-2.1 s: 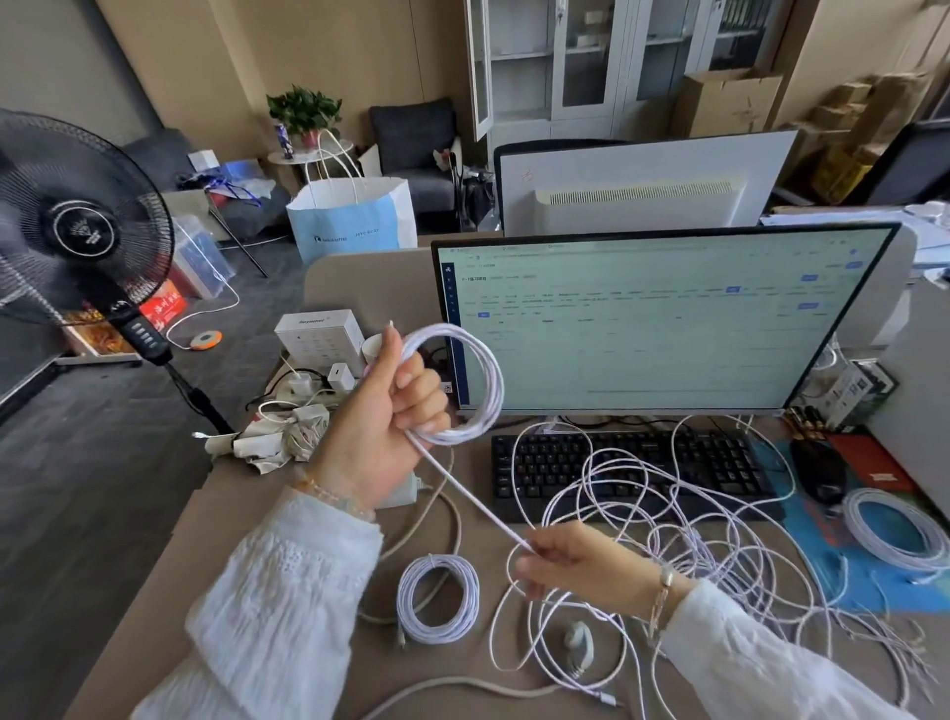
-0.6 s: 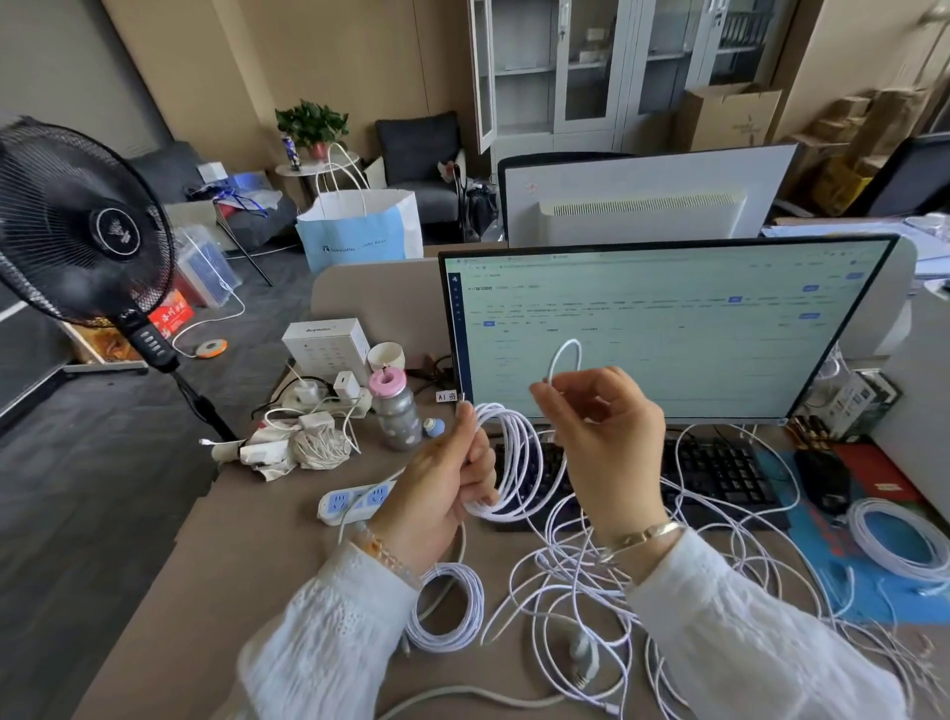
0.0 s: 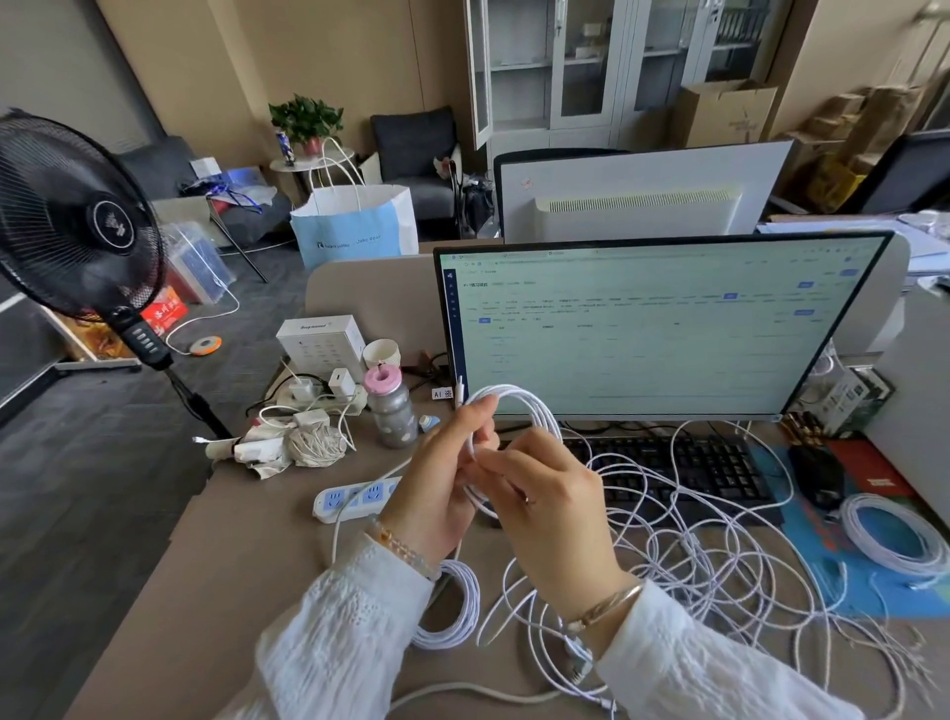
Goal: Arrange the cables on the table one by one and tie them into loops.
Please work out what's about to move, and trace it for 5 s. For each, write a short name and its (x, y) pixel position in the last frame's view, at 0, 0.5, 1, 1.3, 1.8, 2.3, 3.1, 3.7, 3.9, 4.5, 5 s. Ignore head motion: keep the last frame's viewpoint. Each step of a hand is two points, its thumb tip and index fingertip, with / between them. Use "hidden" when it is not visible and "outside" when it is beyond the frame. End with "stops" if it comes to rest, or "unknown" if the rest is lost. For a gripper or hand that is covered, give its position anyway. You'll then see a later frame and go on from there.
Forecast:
long white cable: (509, 423) (479, 428) (512, 454) (502, 440) (415, 366) (439, 463) (499, 467) (516, 473) (532, 482) (512, 459) (442, 410)
left hand: (498, 403)/(478, 437) (443, 374)/(420, 427) (460, 393)/(463, 463) (454, 378)/(454, 432) (350, 314)/(363, 369) (405, 408)/(406, 456) (438, 423)/(461, 476) (463, 423)/(461, 481) (484, 434)/(479, 492) (457, 404)/(457, 458) (381, 369)/(383, 418)
right hand: (480, 457)/(476, 450) (526, 451)/(554, 424) (568, 407)/(561, 440) (559, 427)/(504, 456) (506, 588)/(507, 603) (549, 468)/(528, 467) (489, 530)/(498, 504) (549, 455)/(524, 448) (575, 420)/(566, 471) (562, 436)/(504, 474) (574, 577)/(582, 592)

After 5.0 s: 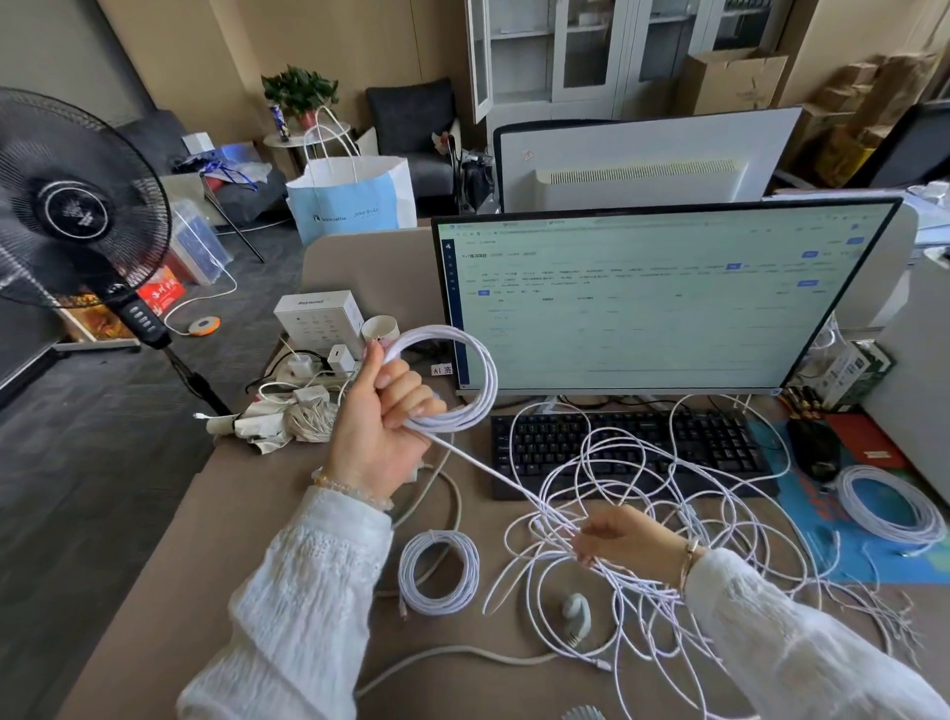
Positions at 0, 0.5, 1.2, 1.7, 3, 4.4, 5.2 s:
long white cable: (441, 380) (456, 403) (535, 432) (516, 418) (495, 413) (532, 456) (470, 383)
left hand: (378, 338)/(381, 385) (397, 352)/(409, 403) (480, 371)/(518, 424) (455, 362)/(465, 414) (441, 349)/(443, 405) (496, 381)/(497, 425) (413, 322)/(415, 371)
right hand: (572, 545)/(580, 559) (569, 431)/(557, 430) (492, 440)/(512, 454) (570, 379)/(559, 411) (555, 384)/(567, 401) (552, 411)/(565, 416) (545, 499)/(517, 486)

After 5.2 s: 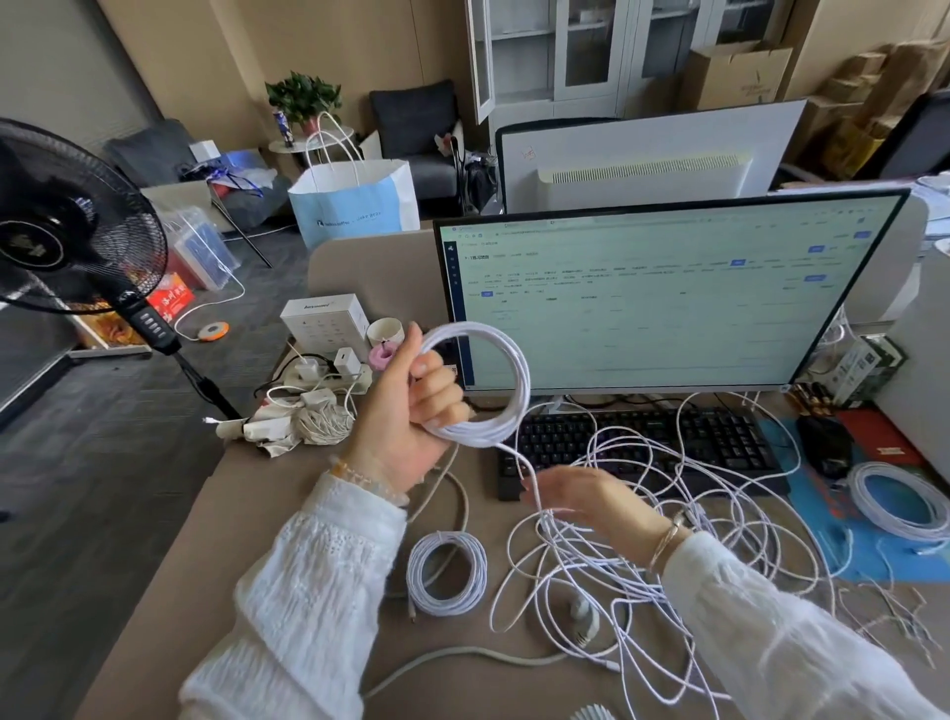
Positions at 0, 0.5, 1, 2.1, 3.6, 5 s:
long white cable: (473, 384) (418, 373) (477, 430) (505, 435) (380, 375) (377, 347)
left hand: (416, 324)/(418, 374) (356, 322)/(363, 367) (440, 366)/(436, 415) (461, 367)/(477, 406) (314, 328)/(335, 367) (324, 300)/(318, 336)
right hand: (551, 499)/(523, 487) (554, 476)/(541, 464) (561, 377)/(554, 373) (533, 374)/(536, 395) (566, 427)/(571, 427) (575, 501)/(584, 516)

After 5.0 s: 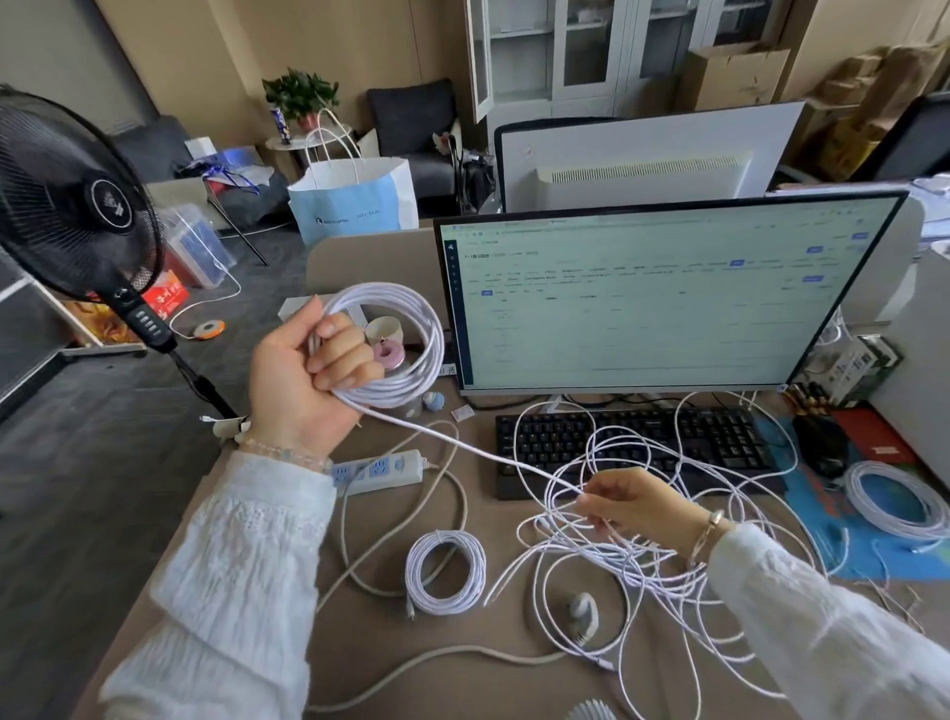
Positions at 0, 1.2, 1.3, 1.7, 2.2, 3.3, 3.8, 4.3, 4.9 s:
long white cable: (378, 346) (501, 405) (501, 405) (507, 423) (460, 377) (448, 382) (441, 380) (420, 395) (485, 429)
left hand: (325, 298)/(320, 334) (476, 356)/(489, 398) (475, 360)/(480, 407) (451, 347)/(477, 398) (401, 323)/(400, 372) (404, 324)/(440, 373) (384, 330)/(412, 377) (384, 331)/(415, 376) (445, 344)/(443, 406)
right hand: (575, 501)/(584, 515) (475, 445)/(484, 455) (479, 451)/(484, 468) (554, 364)/(537, 386) (511, 535)/(503, 522) (468, 388)/(484, 399) (443, 427)/(445, 421) (447, 473)/(452, 469) (531, 380)/(527, 364)

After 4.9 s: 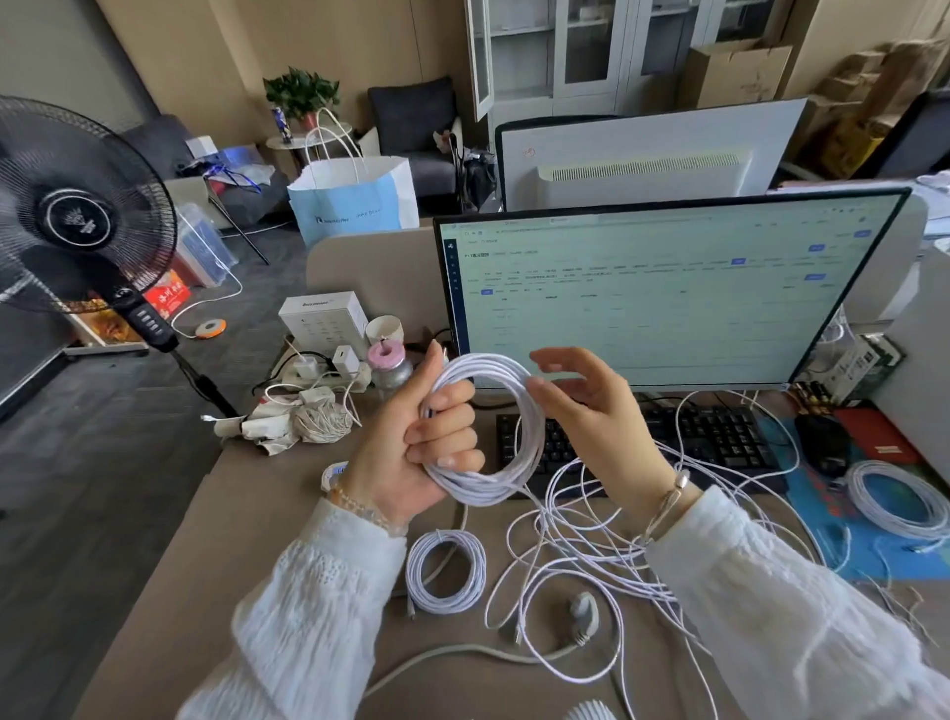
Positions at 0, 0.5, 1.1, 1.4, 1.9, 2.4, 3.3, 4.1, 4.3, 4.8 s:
long white cable: (484, 429) (490, 415) (421, 356) (365, 349) (416, 403) (445, 407) (481, 497) (529, 481) (538, 472) (514, 398)
left hand: (443, 344)/(441, 406) (446, 345)/(435, 398) (358, 303)/(365, 353) (292, 305)/(312, 353) (387, 338)/(388, 394) (406, 343)/(413, 388) (517, 431)/(476, 462) (521, 393)/(504, 447) (526, 365)/(517, 433) (509, 354)/(483, 388)
right hand: (530, 380)/(526, 363) (537, 377)/(504, 366) (493, 560)/(487, 536) (501, 590)/(489, 579) (514, 377)/(505, 373) (516, 370)/(527, 380) (564, 361)/(559, 367) (552, 359)/(512, 364) (548, 384)/(517, 403) (515, 463)/(505, 424)

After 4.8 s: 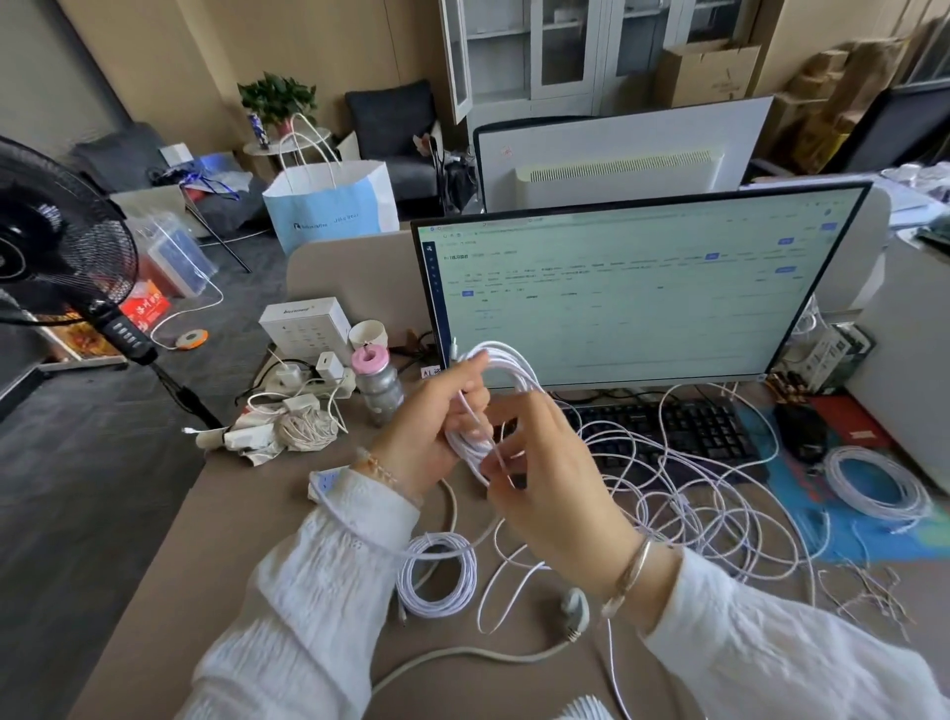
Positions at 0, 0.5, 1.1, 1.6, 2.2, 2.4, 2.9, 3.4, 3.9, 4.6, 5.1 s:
long white cable: (494, 398) (435, 352) (485, 422) (526, 477) (547, 475) (549, 469) (571, 530) (685, 525) (831, 530) (837, 515) (804, 519)
left hand: (489, 354)/(464, 389) (400, 301)/(385, 350) (461, 353)/(440, 392) (514, 404)/(486, 440) (523, 378)/(517, 431) (538, 390)/(508, 432) (580, 497)/(567, 478) (697, 498)/(684, 500) (835, 509)/(840, 501) (833, 450)/(820, 474) (789, 460)/(779, 483)
right hand: (497, 463)/(486, 424) (561, 501)/(556, 510) (612, 398)/(625, 363) (564, 385)/(539, 382) (544, 413)/(542, 357) (559, 446)/(538, 442) (582, 489)/(546, 382) (692, 477)/(691, 485) (852, 504)/(870, 530) (942, 555)/(930, 558) (877, 560)/(853, 550)

